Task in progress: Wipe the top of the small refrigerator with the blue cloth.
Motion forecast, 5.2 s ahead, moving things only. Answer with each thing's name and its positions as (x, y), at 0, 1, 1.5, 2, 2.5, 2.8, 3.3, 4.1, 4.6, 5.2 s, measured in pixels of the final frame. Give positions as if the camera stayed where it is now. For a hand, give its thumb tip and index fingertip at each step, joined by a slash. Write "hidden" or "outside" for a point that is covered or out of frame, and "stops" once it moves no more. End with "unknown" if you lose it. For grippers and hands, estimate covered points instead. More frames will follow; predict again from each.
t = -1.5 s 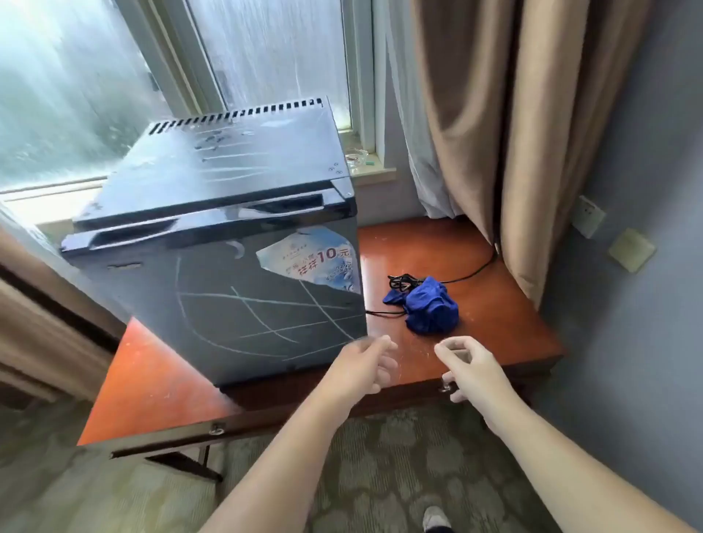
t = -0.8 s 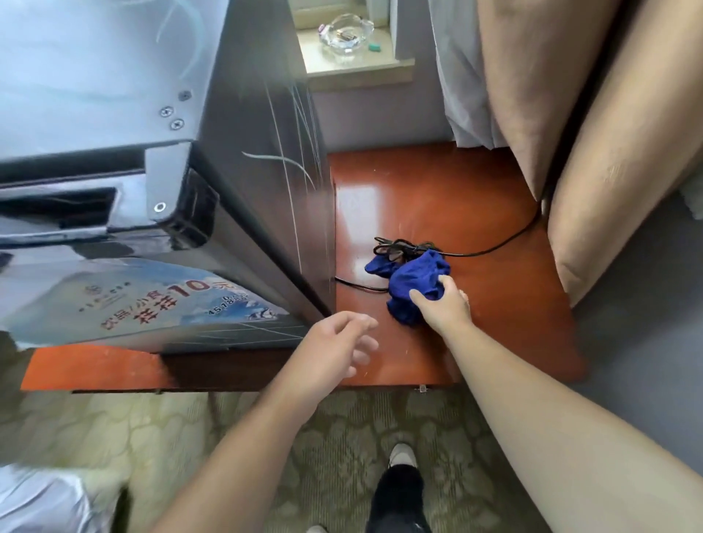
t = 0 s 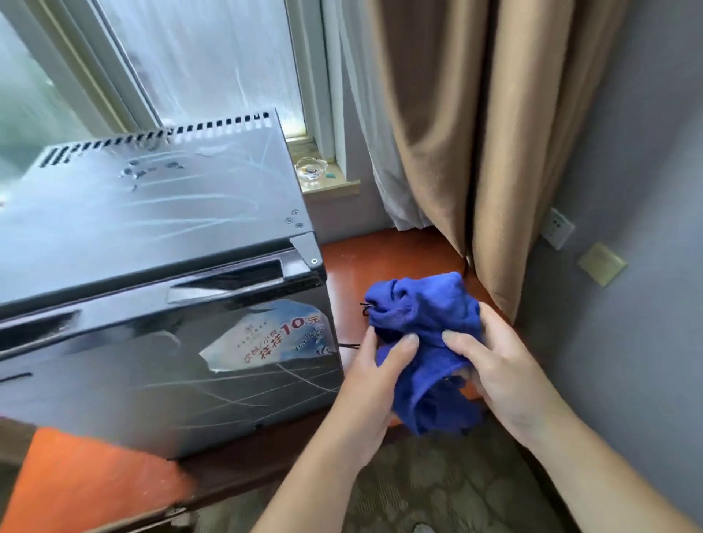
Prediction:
blue cloth: (426, 341) (163, 263) (238, 182) (245, 203) (257, 150) (253, 120) (226, 145) (212, 146) (32, 252) outside
left hand: (422, 339)/(413, 315) (171, 289)/(179, 230) (229, 199)/(248, 181) (235, 242)/(255, 200) (241, 161)/(260, 146) (240, 129)/(254, 120) (218, 162)/(225, 161) (202, 161)/(220, 144) (34, 300)/(84, 256) outside
right hand: (446, 338)/(438, 316) (184, 281)/(153, 209) (232, 207)/(227, 146) (258, 246)/(231, 178) (266, 162)/(253, 125) (259, 128)/(255, 98) (244, 163)/(229, 133) (201, 154)/(208, 129) (78, 295)/(54, 245) (4, 277)/outside

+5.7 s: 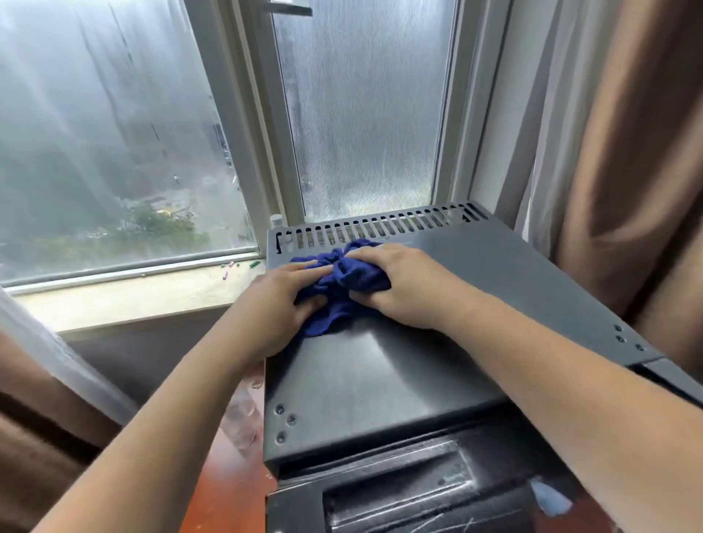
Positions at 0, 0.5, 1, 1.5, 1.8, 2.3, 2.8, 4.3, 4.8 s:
blue cloth: (338, 284) (491, 327) (374, 238) (281, 264) (325, 223) (455, 249) (464, 232) (302, 282) (342, 451)
left hand: (323, 298)/(338, 266) (459, 332)/(494, 305) (355, 253)/(375, 243) (261, 285)/(287, 265) (312, 241)/(319, 233) (432, 270)/(428, 274) (441, 244)/(450, 238) (275, 305)/(279, 304) (307, 512)/(350, 458)
right hand: (349, 297)/(339, 259) (495, 365)/(478, 311) (382, 248)/(373, 220) (284, 275)/(276, 242) (330, 233)/(326, 205) (467, 271)/(453, 237) (475, 248)/(457, 219) (312, 298)/(300, 265) (370, 484)/(334, 435)

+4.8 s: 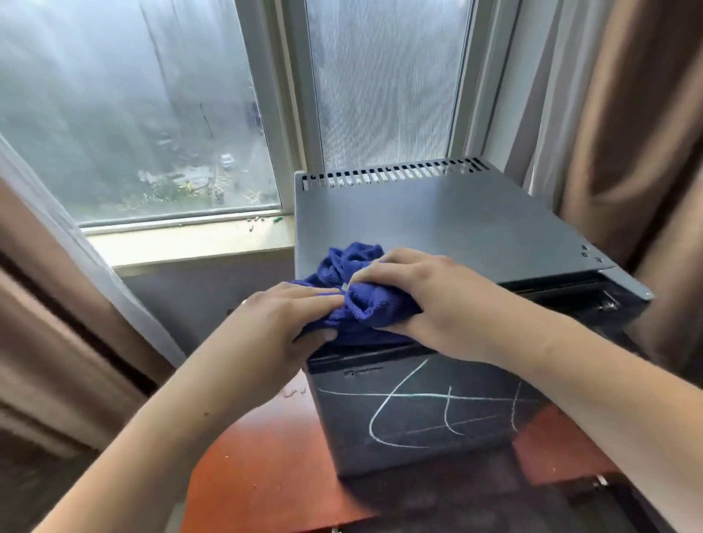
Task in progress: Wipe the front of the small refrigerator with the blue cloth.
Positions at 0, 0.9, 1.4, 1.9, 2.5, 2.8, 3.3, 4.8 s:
blue cloth: (354, 299) (450, 410) (403, 402) (379, 434) (358, 466) (336, 430) (451, 431) (535, 408)
left hand: (328, 337)/(359, 302) (429, 446)/(438, 401) (382, 443)/(389, 390) (353, 464)/(363, 411) (345, 492)/(355, 448) (315, 456)/(310, 403) (432, 447)/(436, 415) (508, 418)/(518, 374)
right hand: (373, 322)/(348, 288) (494, 443)/(451, 411) (434, 442)/(404, 395) (403, 456)/(373, 418) (378, 493)/(351, 471) (374, 449)/(339, 418) (492, 456)/(443, 429) (540, 445)/(542, 389)

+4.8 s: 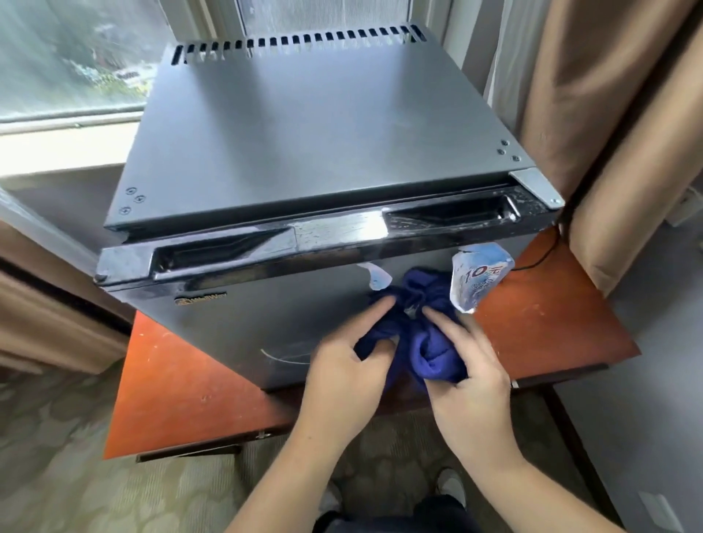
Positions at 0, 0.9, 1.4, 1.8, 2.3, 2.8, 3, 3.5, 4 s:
blue cloth: (418, 332) (458, 351) (405, 356) (447, 363) (344, 367) (301, 384) (229, 388) (274, 394) (280, 395)
left hand: (387, 343)/(401, 298) (442, 349)/(446, 327) (388, 355)/(393, 334) (431, 360)/(436, 344) (315, 359)/(306, 346) (284, 369)/(304, 359) (231, 374)/(250, 357) (256, 380)/(270, 371) (272, 381)/(274, 375)
right hand: (424, 367)/(426, 313) (466, 358)/(468, 326) (423, 384)/(406, 340) (452, 363)/(444, 347) (373, 385)/(367, 336) (308, 400)/(302, 355) (251, 419)/(229, 359) (318, 419)/(322, 391) (311, 415)/(321, 397)

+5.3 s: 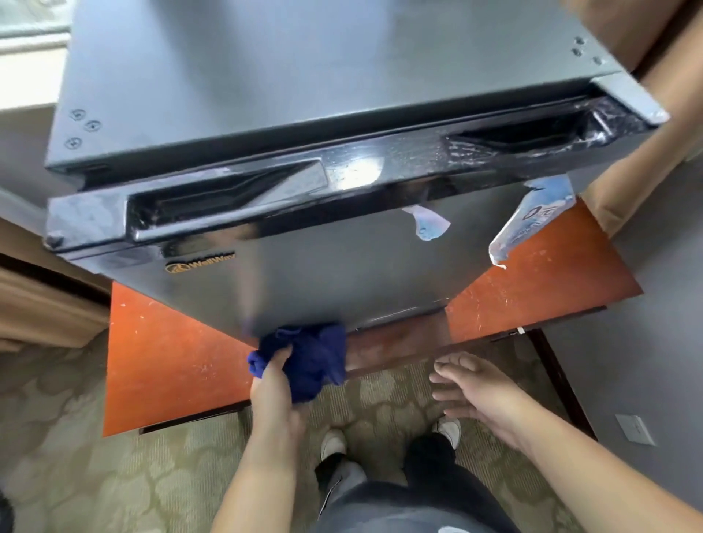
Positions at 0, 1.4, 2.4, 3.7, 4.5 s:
blue cloth: (304, 357) (365, 339) (378, 344) (322, 359) (483, 313)
left hand: (290, 344)/(290, 343) (354, 326)/(349, 334) (372, 320)/(352, 333) (309, 350)/(304, 350) (471, 302)/(469, 296)
right hand: (439, 366)/(433, 368) (523, 353)/(511, 347) (488, 339)/(481, 339) (477, 354)/(465, 355) (583, 312)/(572, 316)

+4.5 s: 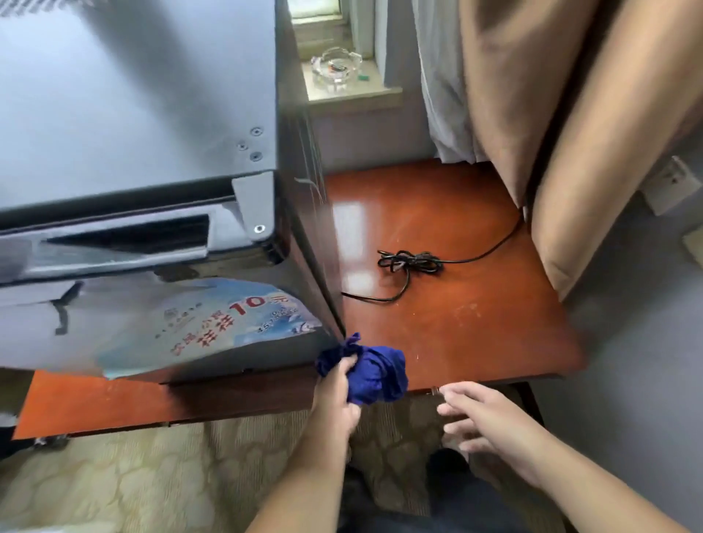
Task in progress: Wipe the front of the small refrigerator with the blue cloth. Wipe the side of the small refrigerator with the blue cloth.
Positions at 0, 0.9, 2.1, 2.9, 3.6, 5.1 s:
blue cloth: (368, 371) (355, 275) (372, 333) (356, 188) (349, 197) (311, 32)
left hand: (356, 358)/(359, 351) (344, 303)/(343, 270) (360, 344)/(366, 336) (336, 244)/(312, 139) (336, 228)/(353, 155) (291, 6)/outside
right hand: (446, 392)/(438, 394) (361, 281)/(360, 237) (391, 338)/(363, 308) (386, 263)/(346, 190) (345, 215)/(332, 174) (312, 59)/(308, 41)

